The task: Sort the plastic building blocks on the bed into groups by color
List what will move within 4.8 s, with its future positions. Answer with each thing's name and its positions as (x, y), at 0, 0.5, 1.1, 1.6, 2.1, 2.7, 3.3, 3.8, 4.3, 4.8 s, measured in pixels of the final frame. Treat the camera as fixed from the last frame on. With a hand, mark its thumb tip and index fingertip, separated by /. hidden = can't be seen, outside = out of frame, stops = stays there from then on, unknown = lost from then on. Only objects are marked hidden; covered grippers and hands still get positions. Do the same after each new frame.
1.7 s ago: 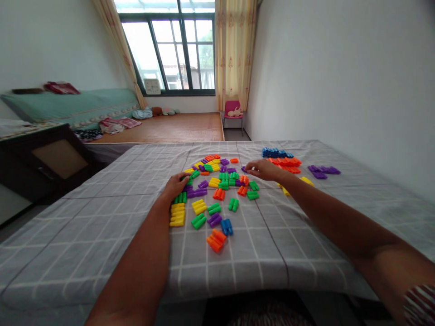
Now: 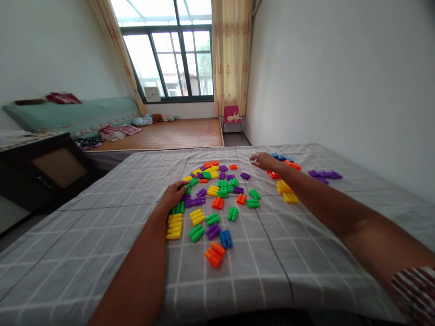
orange building block: (233, 167) (234, 167) (295, 165) hidden hidden hidden hidden hidden hidden hidden
orange building block: (208, 164) (208, 164) (208, 164) (208, 164) (208, 164) (218, 163) (295, 163) (295, 167) hidden hidden
left hand: (188, 186)/(190, 183) (188, 187)/(191, 183) (189, 187)/(190, 183) (189, 187)/(191, 183) (190, 187)/(193, 183) (190, 187)/(192, 183) (189, 187)/(191, 183) (189, 187)/(190, 182) (220, 190)/(223, 188) (201, 179)/(206, 177)
right hand: (252, 163)/(250, 162) (236, 169)/(233, 167) (288, 170)/(292, 170) (260, 166)/(259, 167) (213, 164)/(207, 161) (223, 163)/(219, 159) (293, 164)/(296, 162) (295, 171)/(301, 173) (264, 198)/(268, 200) (260, 208)/(255, 209)

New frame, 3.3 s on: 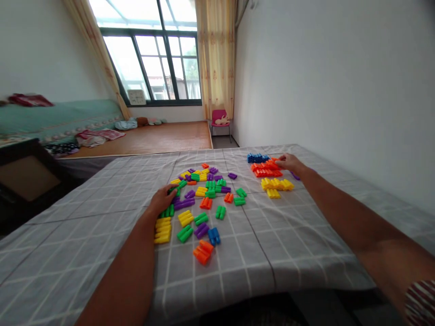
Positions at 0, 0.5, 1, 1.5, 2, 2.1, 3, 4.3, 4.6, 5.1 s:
green building block: hidden hidden hidden hidden hidden (187, 185) (297, 166) (315, 191) stops
left hand: (177, 191)/(179, 186) (177, 191)/(178, 185) (207, 191)/(210, 190) (189, 182)/(194, 179) (184, 189)/(181, 187) (190, 184)/(187, 183) (222, 193)/(223, 191) (166, 197)/(168, 196) stops
right hand: (274, 164)/(277, 162) (277, 170)/(282, 171) (249, 196)/(253, 198) (245, 206)/(242, 207) (248, 204)/(244, 207) (248, 203)/(244, 205) (294, 173)/(289, 165) (282, 178)/(276, 177) (237, 192)/(233, 192) (213, 200)/(212, 196)

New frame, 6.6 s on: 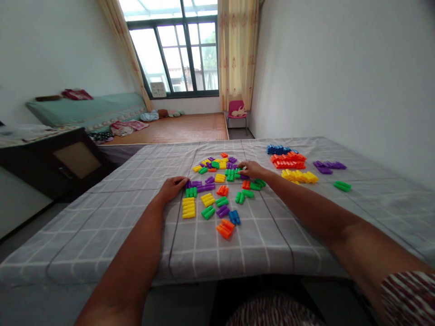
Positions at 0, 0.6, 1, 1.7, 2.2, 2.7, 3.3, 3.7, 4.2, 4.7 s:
green building block: (239, 171) (347, 172) (347, 179) (343, 180) stops
purple building block: (210, 187) (210, 187) (210, 187) (210, 187) (210, 187) (210, 187) (210, 187) (209, 181) (230, 175) (263, 181)
right hand: (240, 173)/(238, 169) (351, 175)/(338, 168) (354, 184)/(336, 176) (344, 189)/(330, 172) (346, 182)/(334, 174) (328, 169)/(320, 162) (225, 175)/(220, 174) (213, 188)/(209, 185) (234, 177)/(228, 175) (266, 180)/(255, 180)

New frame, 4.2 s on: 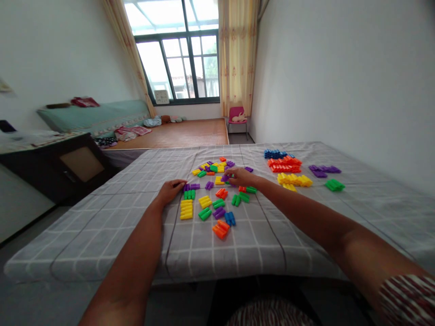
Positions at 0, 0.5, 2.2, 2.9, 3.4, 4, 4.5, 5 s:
purple building block: (226, 178) (258, 184) (323, 172) hidden hidden hidden hidden hidden
purple building block: (242, 180) (242, 180) (242, 180) (255, 178) (265, 185) (335, 168) (338, 172) (330, 168)
right hand: (231, 181)/(225, 178) (261, 183)/(251, 183) (307, 161)/(303, 160) (257, 184)/(249, 181) (266, 192)/(262, 186) (339, 174)/(327, 168) (337, 177)/(332, 171) (334, 164)/(325, 159)

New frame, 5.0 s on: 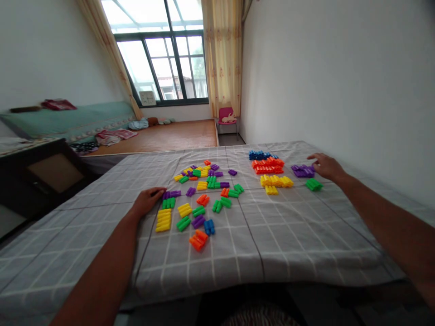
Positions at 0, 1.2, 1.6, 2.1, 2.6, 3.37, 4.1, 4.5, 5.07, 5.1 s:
purple building block: (214, 168) (225, 161) (294, 163) (323, 172) (314, 169) hidden hidden hidden hidden hidden
orange building block: (198, 240) (198, 240) (198, 240) (198, 240) (198, 240) (198, 240) (198, 240) (198, 240) (203, 234) (204, 233)
left hand: (166, 192)/(167, 190) (164, 194)/(169, 192) (164, 193)/(168, 191) (160, 192)/(160, 189) (190, 190)/(189, 189) (212, 215)/(218, 214) (227, 215)/(233, 214) (216, 219)/(221, 217) (205, 242)/(211, 232) (206, 241)/(212, 230)
right hand: (314, 165)/(306, 160) (229, 166)/(223, 159) (294, 169)/(287, 161) (329, 177)/(317, 170) (330, 176)/(327, 170) (257, 179)/(254, 176) (254, 174)/(252, 170) (279, 184)/(283, 184) (247, 198)/(246, 197) (241, 201)/(240, 199)

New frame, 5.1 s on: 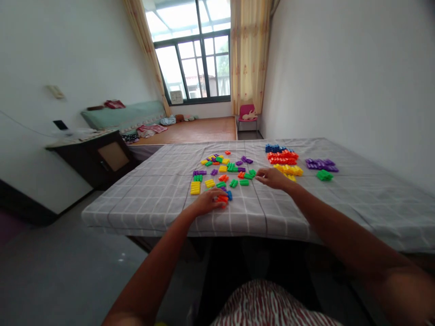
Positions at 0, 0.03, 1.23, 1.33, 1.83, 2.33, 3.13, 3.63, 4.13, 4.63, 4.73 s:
orange building block: (223, 178) (223, 178) (225, 167) (226, 163) (270, 150) (277, 151) (277, 152) hidden hidden hidden hidden
orange building block: (222, 198) (223, 198) (220, 183) (220, 183) (220, 183) (220, 183) (220, 183) (217, 178) (231, 171) (226, 173) (226, 175)
left hand: (224, 202)/(228, 197) (224, 202)/(229, 197) (224, 171)/(224, 165) (226, 168)/(226, 162) (266, 155)/(266, 150) (271, 155)/(272, 151) (230, 169)/(233, 170) (219, 185)/(223, 178) (233, 176)/(237, 175) (230, 177)/(228, 175) (229, 179)/(228, 175)
right hand: (258, 178)/(258, 178) (253, 179)/(252, 179) (252, 179)/(249, 177) (258, 181)/(257, 183) (269, 183)/(269, 185) (269, 183)/(269, 185) (271, 188)/(271, 192) stops

